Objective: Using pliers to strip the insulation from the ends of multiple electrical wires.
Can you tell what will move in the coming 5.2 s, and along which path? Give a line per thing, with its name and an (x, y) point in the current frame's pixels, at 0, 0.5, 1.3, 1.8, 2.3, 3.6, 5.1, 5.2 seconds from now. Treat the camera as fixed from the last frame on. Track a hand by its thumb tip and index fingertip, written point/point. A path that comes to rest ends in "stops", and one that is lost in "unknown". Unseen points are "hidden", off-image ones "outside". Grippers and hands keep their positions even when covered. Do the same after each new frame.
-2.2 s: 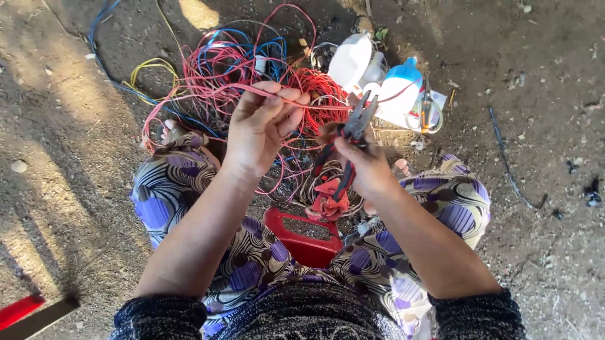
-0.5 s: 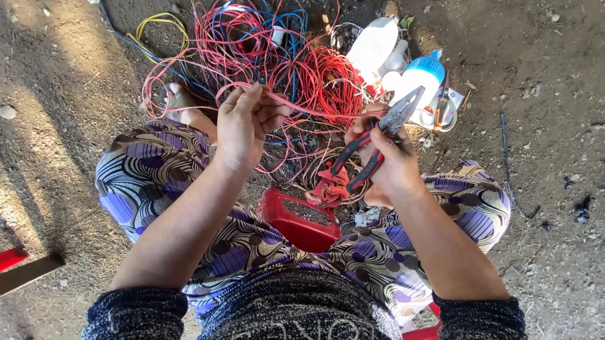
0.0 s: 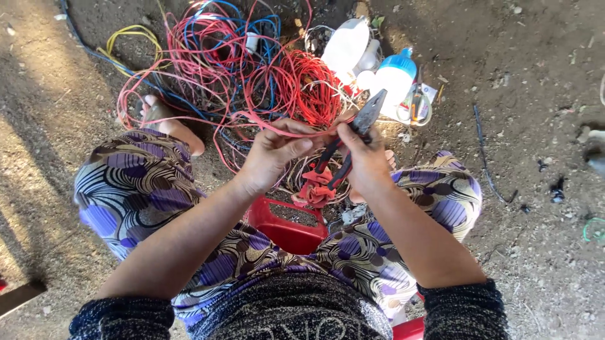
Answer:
pliers with red and black handles: (351, 140) (329, 160) (319, 159) (317, 156) (324, 146) (328, 140) (331, 143) (338, 139)
long pink electrical wire: (288, 133) (255, 92) (289, 121) (293, 147) (295, 148) (303, 136) (291, 170) (293, 166)
left hand: (311, 143)/(311, 132) (269, 94)/(269, 92) (285, 136)/(287, 134) (290, 150)/(290, 149) (283, 159)/(282, 155) (284, 153)/(293, 151) (249, 189)/(260, 197) (246, 190)/(255, 199)
right hand: (340, 127)/(343, 124) (304, 160)/(303, 155) (312, 165)/(317, 137) (305, 169)/(305, 150) (312, 152)/(316, 136) (310, 144)/(314, 145) (311, 147)/(312, 147) (315, 142)/(318, 145)

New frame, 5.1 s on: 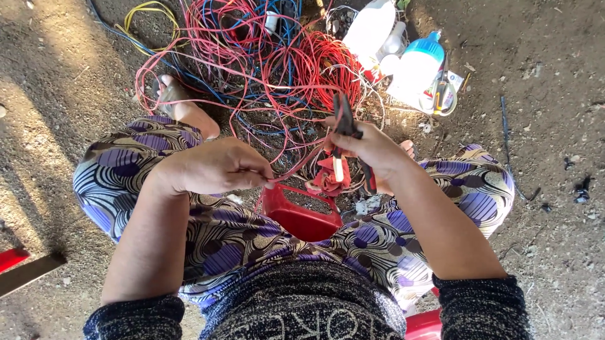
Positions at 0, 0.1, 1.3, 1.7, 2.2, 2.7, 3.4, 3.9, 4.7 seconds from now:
pliers with red and black handles: (348, 132) (355, 128) (356, 127) (356, 128) (356, 125) (339, 135) (337, 139) (338, 137) (334, 146)
long pink electrical wire: (304, 159) (307, 154) (299, 168) (290, 175) (233, 61) (285, 124) (314, 135) (317, 134) (308, 142)
left hand: (261, 176)/(272, 185) (258, 178)/(266, 188) (236, 219)/(240, 232) (218, 225)/(225, 237) (159, 96)/(166, 51) (296, 123)/(311, 118) (304, 145)/(308, 149) (307, 144)/(314, 141) (309, 148)/(313, 144)
right hand: (326, 135)/(327, 136) (331, 131)/(334, 134) (336, 131)/(338, 129) (335, 130)/(338, 129) (340, 128)/(346, 124) (322, 140)/(326, 121) (320, 148)/(325, 137) (318, 150)/(324, 142) (328, 150)/(328, 122)

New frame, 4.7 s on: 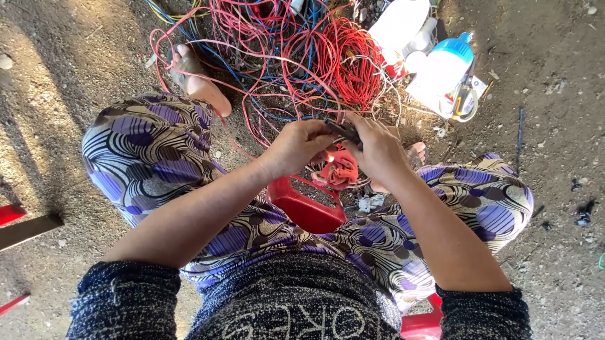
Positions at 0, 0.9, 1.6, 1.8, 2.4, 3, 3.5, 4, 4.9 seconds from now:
pliers with red and black handles: (352, 139) (330, 170) (324, 172) (328, 165) (338, 145) (344, 133) (351, 130) stops
long pink electrical wire: (326, 132) (294, 126) (257, 72) (293, 118) (321, 130) (327, 132) stops
left hand: (329, 139)/(332, 135) (268, 63)/(274, 73) outside (203, 14)/(216, 31) (317, 150)/(321, 137) (318, 150)/(325, 148) (326, 151)/(331, 151) (327, 144)/(337, 147) (320, 146)/(326, 144)
right hand: (345, 143)/(348, 114) (331, 168)/(316, 145) (327, 177)/(310, 149) (337, 169)/(322, 149) (335, 156)/(332, 131) (345, 139)/(343, 106) (346, 138)/(350, 106) (347, 138)/(350, 113) (339, 144)/(342, 113)

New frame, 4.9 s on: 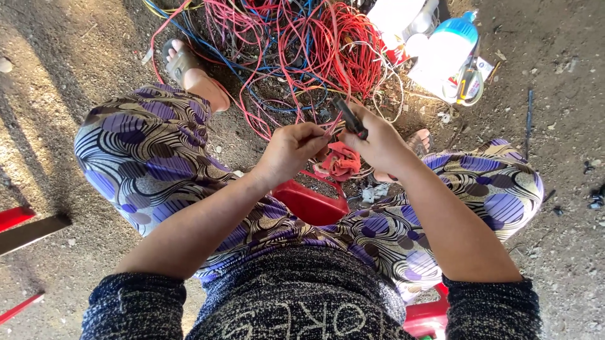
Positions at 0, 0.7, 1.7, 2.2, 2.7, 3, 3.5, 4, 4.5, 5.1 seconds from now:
right hand: (342, 141)/(344, 108) (348, 133)/(353, 98) (352, 132)/(355, 94) (350, 134)/(350, 97) (345, 139)/(348, 100) (349, 136)/(348, 96) (348, 135)/(348, 97) (347, 136)/(346, 96) (352, 132)/(349, 91) (346, 132)/(348, 90)

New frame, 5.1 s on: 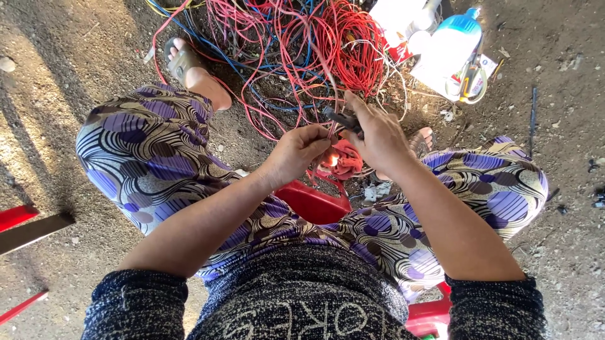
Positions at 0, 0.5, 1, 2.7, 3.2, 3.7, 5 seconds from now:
pliers with red and black handles: (351, 124) (345, 131) (339, 153) (347, 160) (342, 163) (342, 165) (336, 130)
long pink electrical wire: (333, 125) (329, 114) (308, 117) (285, 57) (298, 63) (293, 67) (317, 116)
left hand: (327, 143)/(334, 143) (310, 113)/(318, 111) (309, 114)/(310, 113) outside/(185, 7) outside unknown
right hand: (347, 131)/(349, 88) (353, 135)/(345, 96) (352, 139)/(317, 115) (347, 163)/(325, 136) (342, 166)/(321, 136) (343, 166)/(321, 135) (339, 137)/(333, 94)

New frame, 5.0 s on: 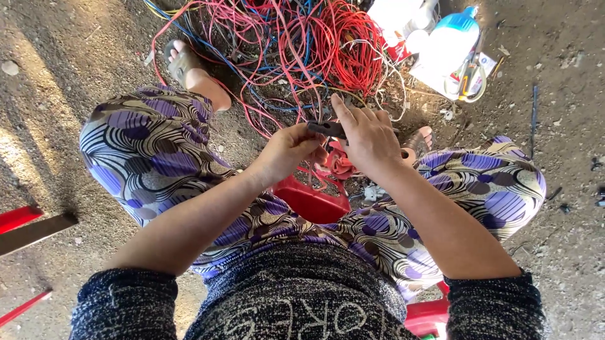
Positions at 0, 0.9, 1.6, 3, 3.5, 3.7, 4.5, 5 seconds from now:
pliers with red and black handles: (338, 131) (337, 129) (338, 130) (342, 124) (338, 129) (337, 133) (336, 137) (350, 150)
long pink electrical wire: (320, 118) (321, 127) (321, 130) (326, 131) (322, 132) (320, 128) (321, 127) (288, 93)
left hand: (315, 140)/(324, 138) (314, 145)/(320, 140) (318, 149)/(327, 145) (323, 151)/(330, 152) (322, 142)/(325, 144) (320, 144)/(324, 143) (296, 119)/(304, 110) (278, 58)/(282, 53)
right hand: (342, 138)/(335, 96) (338, 135)/(334, 92) (336, 141)/(332, 98) (337, 132)/(337, 90) (332, 141)/(330, 95) (345, 135)/(328, 94) (346, 137)/(328, 105) (352, 144)/(337, 111)

